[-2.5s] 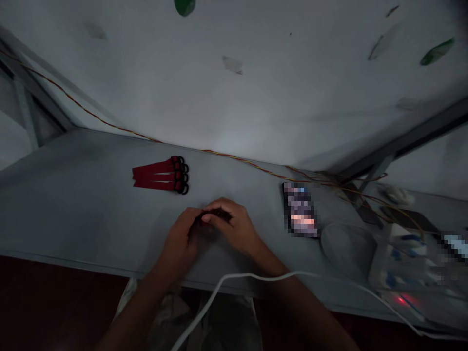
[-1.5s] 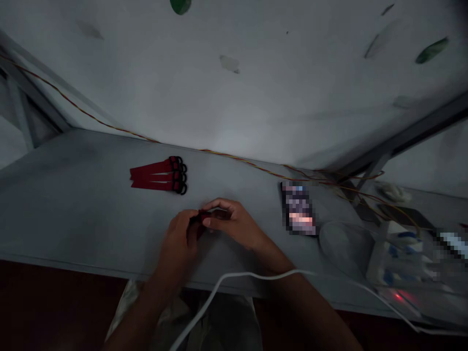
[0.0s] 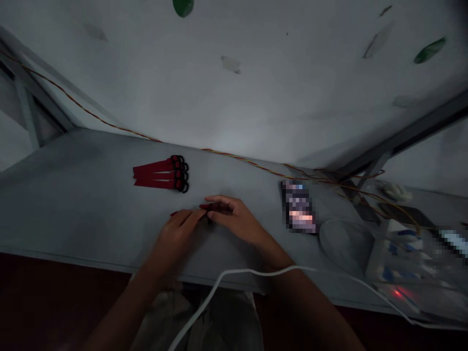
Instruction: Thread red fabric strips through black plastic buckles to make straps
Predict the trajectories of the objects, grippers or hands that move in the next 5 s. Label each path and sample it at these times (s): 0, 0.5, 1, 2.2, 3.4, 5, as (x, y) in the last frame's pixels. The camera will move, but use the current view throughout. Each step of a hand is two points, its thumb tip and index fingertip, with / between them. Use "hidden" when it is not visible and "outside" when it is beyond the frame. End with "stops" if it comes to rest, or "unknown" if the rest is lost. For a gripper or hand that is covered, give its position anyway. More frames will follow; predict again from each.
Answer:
red fabric strap: (200, 214) (177, 214) (189, 222) (189, 223) (196, 225) (164, 199)
red fabric strap: (158, 183) (158, 183) (158, 183) (158, 183) (158, 183) (175, 183)
red fabric strap: (157, 175) (157, 175) (157, 175) (157, 175) (157, 175) (143, 172)
red fabric strap: (157, 167) (157, 167) (157, 167) (157, 167) (157, 167) (166, 162)
black plastic D-ring: hidden (196, 217) hidden hidden (209, 236) (184, 202)
black plastic slider buckle: hidden (188, 215) hidden (202, 221) hidden (176, 200)
small dark hand tool: (222, 210) (217, 216) (208, 222) (212, 221) (212, 220) (230, 197)
left hand: (194, 221)/(205, 214) (166, 225)/(178, 223) (178, 229)/(187, 226) (188, 226)/(194, 216) (187, 230)/(194, 224) (179, 170)/(167, 155)
right hand: (207, 215)/(202, 201) (204, 220)/(198, 214) (192, 229)/(191, 215) (195, 234)/(195, 215) (196, 230)/(193, 228) (221, 193)/(216, 191)

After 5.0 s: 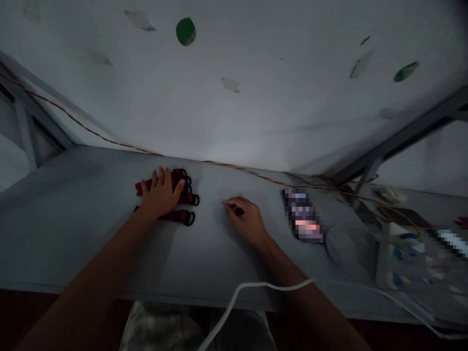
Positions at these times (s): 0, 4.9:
red fabric strap: (146, 189) (171, 184)
red fabric strap: (169, 177) (181, 173)
small dark hand tool: (236, 210) (216, 194)
right hand: (227, 206)/(221, 205) (206, 192)/(204, 194)

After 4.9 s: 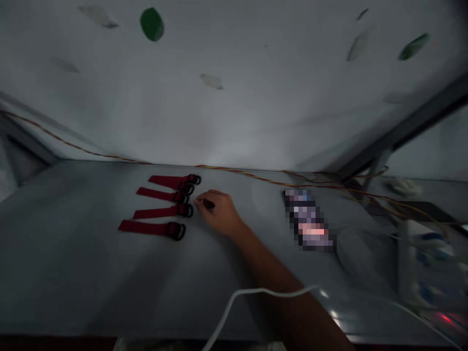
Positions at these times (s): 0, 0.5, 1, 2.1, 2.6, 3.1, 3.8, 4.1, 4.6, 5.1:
red fabric strap: (150, 228) (156, 237) (215, 216) (218, 229) (226, 217) (230, 233) (243, 229) (241, 230) (224, 205) (226, 201)
black plastic D-ring: (181, 232) hidden hidden hidden hidden hidden hidden hidden hidden (235, 189)
black plastic slider buckle: (173, 230) (168, 236) (226, 196) (222, 204) (218, 198) (221, 209) (223, 215) (224, 217) (220, 200) (223, 209)
small dark hand tool: (208, 204) (184, 237) (230, 203) (227, 212) hidden hidden hidden hidden hidden (247, 196)
right hand: (196, 203)/(194, 205) (172, 245)/(167, 233) (229, 195)/(225, 190) (223, 203)/(219, 201) (223, 200)/(222, 192) (224, 208)/(224, 197) (224, 207)/(225, 206) (224, 206)/(224, 209) (226, 200)/(221, 198) (236, 191)/(233, 191)

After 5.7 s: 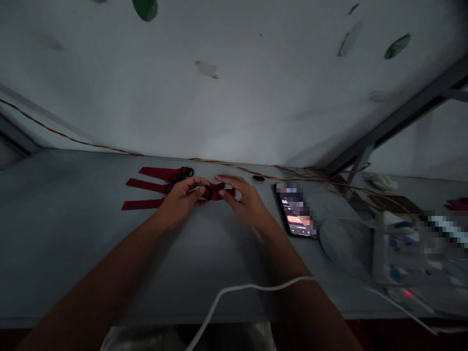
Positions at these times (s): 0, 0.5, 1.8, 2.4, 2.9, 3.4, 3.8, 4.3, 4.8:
red fabric strap: (216, 191) (220, 205) (278, 163) (227, 180) (216, 182) stops
red fabric strap: (146, 204) (146, 204) (146, 204) (146, 204) (157, 215) (184, 214) (187, 232) (203, 230) (204, 222)
black plastic slider buckle: (208, 193) (207, 194) (230, 202) (253, 205) (272, 208) stops
black plastic D-ring: hidden hidden (181, 203) (185, 209) (188, 214) (200, 199) (203, 214) (213, 212) hidden
black plastic slider buckle: hidden hidden (173, 201) (176, 208) (178, 213) (200, 190) (202, 204) (203, 201) (204, 198)
left hand: (210, 188)/(208, 186) (215, 195)/(214, 191) (237, 209)/(241, 205) (195, 199)/(198, 197) (171, 216)/(175, 207) (195, 194)/(195, 183) (198, 203)/(198, 210) (202, 207)/(198, 213) (198, 205)/(203, 205)
right hand: (221, 190)/(214, 178) (219, 192)/(215, 191) (290, 164)/(286, 161) (246, 182)/(239, 181) (234, 187)/(221, 182) (204, 196)/(203, 185) (204, 207)/(199, 198) (205, 203)/(200, 202) (206, 203)/(204, 193)

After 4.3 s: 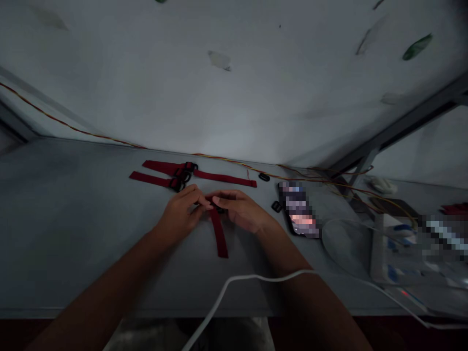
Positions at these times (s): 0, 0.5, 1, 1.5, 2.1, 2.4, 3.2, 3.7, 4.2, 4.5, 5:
red fabric strap: (218, 227) (219, 219) (227, 216) (233, 211) (230, 219) (236, 213) (220, 212) (213, 213) (289, 155) (255, 161) (229, 188)
black plastic D-ring: (220, 209) hidden hidden hidden hidden hidden (263, 190) (282, 218) stops
black plastic slider buckle: (211, 197) (211, 194) (214, 196) (217, 196) (213, 209) (215, 203) (204, 197) (227, 214) (246, 228) hidden hidden
left hand: (209, 203)/(205, 209) (205, 201)/(210, 201) (211, 201)/(207, 198) (203, 200)/(211, 194) (211, 211)/(211, 207) (212, 209)/(209, 207) (204, 195)/(200, 192) (211, 202)/(208, 198) (252, 232)/(259, 225) (255, 222)/(259, 216) (211, 195)/(223, 195)
right hand: (214, 199)/(207, 197) (214, 199)/(212, 189) (216, 202)/(224, 191) (218, 200)/(226, 191) (215, 207)/(217, 201) (220, 189)/(217, 188) (260, 185)/(256, 183) (217, 197)/(212, 200) (301, 163)/(298, 156) (274, 165)/(269, 160) (244, 191)/(233, 189)

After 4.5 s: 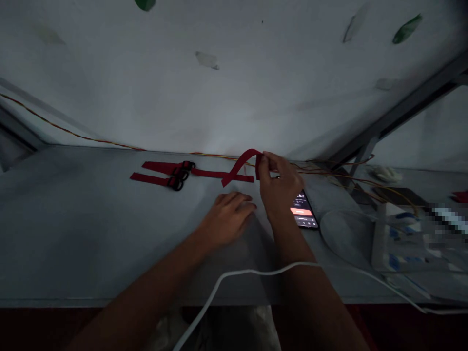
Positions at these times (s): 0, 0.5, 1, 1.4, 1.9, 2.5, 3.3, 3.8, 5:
red fabric strap: (246, 156) (224, 184) (219, 180) stops
red fabric strap: (152, 179) (152, 179) (148, 179) (164, 206) (197, 211) (210, 220) (221, 201) (221, 217) (209, 203)
left hand: (250, 216)/(255, 210) (208, 192)/(220, 191) (174, 181)/(179, 173) (178, 210)/(183, 201) (198, 188)/(201, 188) (202, 197)/(203, 197) (200, 193)/(201, 184) (203, 199)/(210, 199) (209, 212)/(204, 209)
right hand: (265, 158)/(262, 155) (240, 187)/(229, 185) (239, 185)/(233, 182) (187, 218)/(181, 201) (207, 189)/(205, 182) (206, 193)/(204, 192) (211, 197)/(216, 182) (209, 207)/(215, 193) (206, 199)/(206, 197)

